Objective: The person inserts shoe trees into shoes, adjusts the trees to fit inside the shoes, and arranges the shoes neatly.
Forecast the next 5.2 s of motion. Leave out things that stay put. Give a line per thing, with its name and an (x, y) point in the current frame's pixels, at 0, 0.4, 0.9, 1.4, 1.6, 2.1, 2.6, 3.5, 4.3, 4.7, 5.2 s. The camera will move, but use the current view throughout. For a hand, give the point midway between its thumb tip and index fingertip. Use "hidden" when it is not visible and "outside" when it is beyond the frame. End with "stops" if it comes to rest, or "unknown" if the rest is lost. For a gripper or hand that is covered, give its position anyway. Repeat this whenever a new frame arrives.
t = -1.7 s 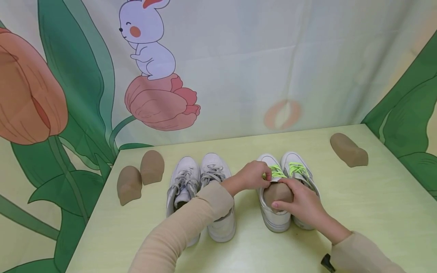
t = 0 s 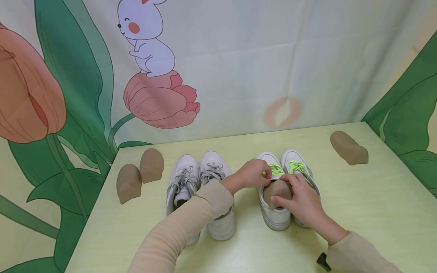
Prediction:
right hand: (265, 183) (264, 182) (264, 181) (264, 181) (263, 180) (264, 180) (261, 182) (262, 183) (261, 184) (274, 183) (273, 185)

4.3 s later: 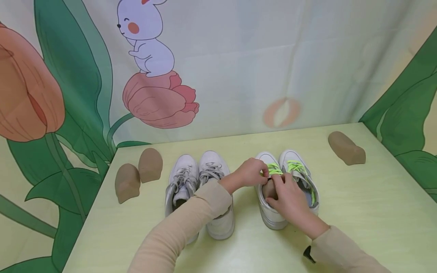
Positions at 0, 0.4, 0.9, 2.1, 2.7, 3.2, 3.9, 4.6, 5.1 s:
right hand: (259, 183) (272, 182) (271, 184) (273, 186) (274, 186) (265, 182) stops

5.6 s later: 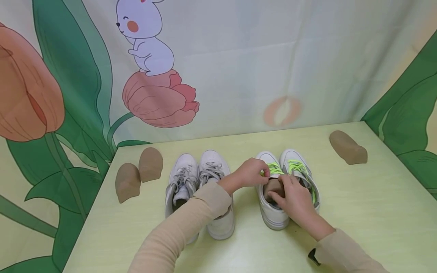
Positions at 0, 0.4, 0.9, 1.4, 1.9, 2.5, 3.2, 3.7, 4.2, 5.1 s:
left hand: (256, 174) (257, 174) (257, 174) (258, 175) (257, 174) (257, 173) (258, 173) (256, 173) (260, 171) (265, 176)
right hand: (263, 182) (262, 182) (261, 181) (260, 181) (265, 177) (260, 183) (261, 179) (266, 177) (281, 171) (287, 169)

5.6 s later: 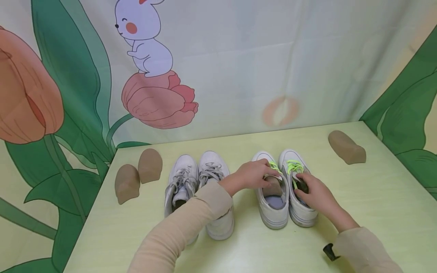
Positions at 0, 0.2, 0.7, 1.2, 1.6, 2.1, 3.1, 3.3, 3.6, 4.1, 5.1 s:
left hand: (264, 177) (264, 177) (262, 176) (262, 168) (269, 160) (280, 159) (289, 168) (289, 171) (288, 173) (288, 176) (287, 172)
right hand: (283, 177) (284, 178) (291, 175) (292, 175) (293, 175) (294, 173) (303, 167) (305, 165) unknown

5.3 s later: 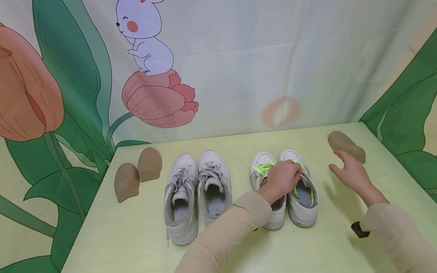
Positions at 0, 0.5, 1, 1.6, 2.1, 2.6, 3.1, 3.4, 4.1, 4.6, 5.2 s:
brown shoe tree: (346, 146) (346, 146) (343, 146) (343, 145) (344, 146) (343, 145) (343, 146) (344, 148) (344, 153) (343, 157) (341, 163)
right hand: (315, 155) (322, 152) (326, 149) (327, 146) (332, 145) (328, 145) (328, 148) (330, 149) (332, 152) (332, 156) (330, 161)

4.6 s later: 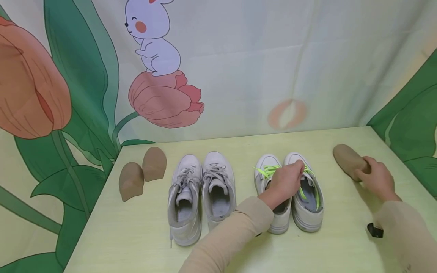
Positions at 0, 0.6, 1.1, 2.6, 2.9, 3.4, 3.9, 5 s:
brown shoe tree: (350, 162) (348, 167) (346, 171) (346, 172) (345, 172) (346, 171) (346, 172) (351, 173)
right hand: (338, 160) (336, 165) (335, 170) (333, 173) stops

